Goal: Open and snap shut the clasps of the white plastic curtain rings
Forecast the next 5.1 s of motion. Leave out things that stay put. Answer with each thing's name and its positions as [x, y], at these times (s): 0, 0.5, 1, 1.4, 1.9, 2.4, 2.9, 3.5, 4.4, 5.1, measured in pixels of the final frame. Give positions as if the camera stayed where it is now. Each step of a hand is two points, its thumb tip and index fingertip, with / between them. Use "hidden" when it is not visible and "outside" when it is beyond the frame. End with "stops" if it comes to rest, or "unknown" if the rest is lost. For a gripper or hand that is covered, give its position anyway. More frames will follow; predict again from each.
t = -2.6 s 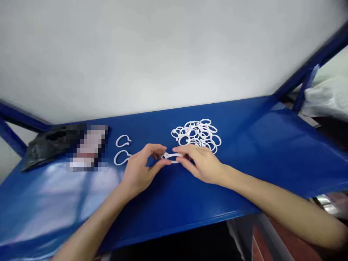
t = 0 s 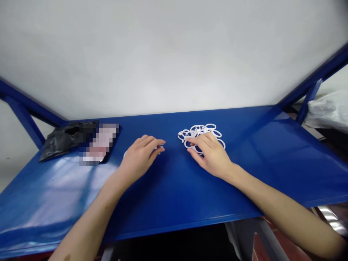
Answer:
white plastic curtain ring: [151, 150] [181, 166] [182, 164] stops
left hand: [163, 148]/[165, 144] [176, 162]/[180, 160] [175, 160]/[177, 160] [176, 160]/[177, 162] [175, 159]/[175, 160] [177, 162]/[179, 160] [178, 161]/[178, 160] [178, 161]/[177, 161] [178, 162]/[178, 160] [177, 161]/[178, 157]
right hand: [191, 149]/[186, 141] [184, 160]/[180, 152] [185, 158]/[183, 157] stops

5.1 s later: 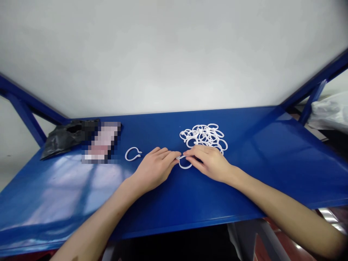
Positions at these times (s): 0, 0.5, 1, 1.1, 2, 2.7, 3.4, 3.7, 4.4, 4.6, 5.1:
white plastic curtain ring: [185, 162] [184, 160] [183, 160] [182, 160] [184, 161] [212, 133] [216, 125] [206, 125] [190, 125] stops
white plastic curtain ring: [132, 154] [132, 154] [132, 154] [132, 154] [132, 154] [134, 153] [152, 153] [154, 153] [166, 154] [175, 156] [182, 157]
left hand: [180, 160]/[180, 156] [177, 157]/[179, 153] [175, 155]/[179, 159] [174, 156]/[180, 160] [175, 158]/[178, 162] [132, 148]/[145, 143] [151, 147]/[151, 145] [157, 147]/[158, 148] [165, 148]/[166, 145] [170, 151]/[171, 148] [177, 156]/[178, 154]
right hand: [187, 157]/[184, 155] [188, 158]/[184, 155] [187, 162]/[185, 163] [186, 166]/[184, 167] [189, 162]/[186, 164] [207, 131]/[202, 130] [221, 122]/[217, 123] [210, 124]/[206, 123] [193, 133]/[190, 121] [182, 162]/[180, 146] [186, 158]/[181, 155]

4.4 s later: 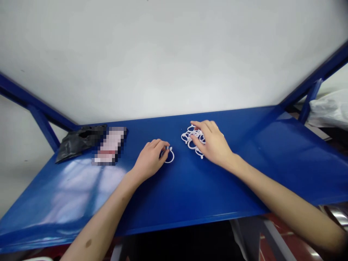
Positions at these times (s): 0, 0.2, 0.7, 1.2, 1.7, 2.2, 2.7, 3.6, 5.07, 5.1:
white plastic curtain ring: [168, 155] [177, 156] [183, 157] [181, 159] [183, 158] [189, 131] stops
left hand: [167, 150]/[168, 147] [172, 152]/[173, 149] [178, 156]/[179, 155] [175, 157]/[181, 160] [180, 157]/[182, 156] [172, 150]/[174, 147] [172, 151]/[174, 147] [172, 154]/[173, 147] stops
right hand: [192, 135]/[190, 124] [183, 162]/[181, 147] [187, 158]/[183, 156] [186, 163]/[181, 163] [186, 160]/[180, 159] [191, 127]/[190, 129] [184, 147]/[183, 145] [182, 176]/[179, 171] [193, 145]/[192, 138] [193, 145]/[192, 138]

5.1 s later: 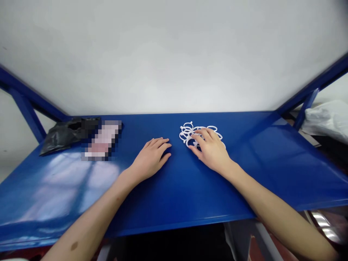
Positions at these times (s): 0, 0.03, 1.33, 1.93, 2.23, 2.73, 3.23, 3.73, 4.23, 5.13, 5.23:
white plastic curtain ring: hidden hidden [182, 154] [174, 149] [171, 150] stops
pair of white curtain rings: hidden hidden hidden hidden [186, 135] [186, 134] [185, 133] [173, 151] [174, 148] stops
left hand: [169, 153]/[171, 146] [169, 153]/[171, 146] [177, 160]/[177, 155] [175, 156]/[173, 156] [173, 156]/[171, 156] [172, 156]/[171, 156] [168, 148]/[168, 140] [166, 148]/[171, 148] [161, 141]/[164, 136] [164, 153]/[167, 159] [162, 152]/[166, 159]
right hand: [191, 145]/[191, 137] [191, 144]/[191, 137] [187, 152]/[185, 152] [193, 137]/[186, 132] [190, 138]/[190, 138] [192, 137]/[190, 138] [186, 138]/[185, 139] [176, 159]/[174, 158] [172, 153]/[174, 154] stops

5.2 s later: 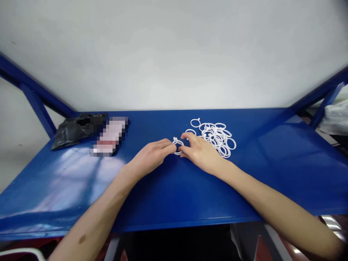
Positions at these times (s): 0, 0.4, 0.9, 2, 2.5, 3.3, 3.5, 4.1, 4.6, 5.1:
white plastic curtain ring: [195, 123] [195, 123] [195, 123] [196, 123] [190, 134] [174, 150] [174, 151] [175, 146] stops
white plastic curtain ring: [178, 149] [181, 150] [177, 148] [147, 128] [140, 131] stops
pair of white curtain rings: [179, 144] [181, 145] [177, 144] [149, 127] [146, 130] stops
white plastic curtain ring: [190, 133] [190, 133] [190, 133] [190, 133] [189, 136] [174, 152] [173, 153] [175, 148] stops
left hand: [169, 149]/[172, 157] [178, 154]/[177, 157] [174, 148]/[174, 154] [159, 136]/[160, 131] [171, 144]/[173, 140] [169, 144]/[172, 146] [170, 144]/[172, 143] [174, 150]/[173, 152] [173, 146]/[173, 152] [170, 147]/[174, 151]
right hand: [180, 152]/[181, 150] [182, 150]/[182, 152] [180, 149]/[183, 152] [196, 125]/[196, 126] [192, 140]/[191, 141] [179, 154]/[178, 155] [178, 156]/[177, 156] [179, 150]/[178, 151] [178, 149]/[178, 149] [178, 147]/[181, 150]

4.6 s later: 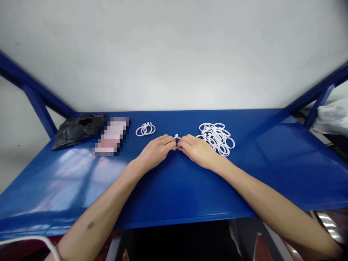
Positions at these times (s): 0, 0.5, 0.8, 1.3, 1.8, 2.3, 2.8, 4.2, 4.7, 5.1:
white plastic curtain ring: [177, 143] [178, 144] [177, 142] [149, 130] stops
white plastic curtain ring: [177, 145] [178, 146] [177, 144] [150, 131] stops
white plastic curtain ring: hidden hidden hidden [200, 140] [196, 141] [183, 149] [177, 147] [180, 142] [185, 149] [185, 151]
pair of white curtain rings: hidden hidden hidden hidden hidden hidden [211, 148] [186, 154] stops
left hand: [174, 145]/[174, 151] [171, 146]/[175, 150] [170, 145]/[173, 148] [150, 134]/[150, 130] [177, 149]/[179, 145] [184, 155]/[183, 156] [180, 155]/[176, 154] [179, 149]/[180, 147] [186, 158]/[186, 157] [183, 158]/[186, 160]
right hand: [179, 148]/[178, 148] [179, 146]/[182, 149] [179, 145]/[180, 147] [209, 131]/[206, 127] [196, 146]/[196, 147] [192, 155]/[188, 150] [213, 151]/[213, 146] [192, 157]/[188, 158] [191, 157]/[188, 157] [190, 157]/[187, 151]

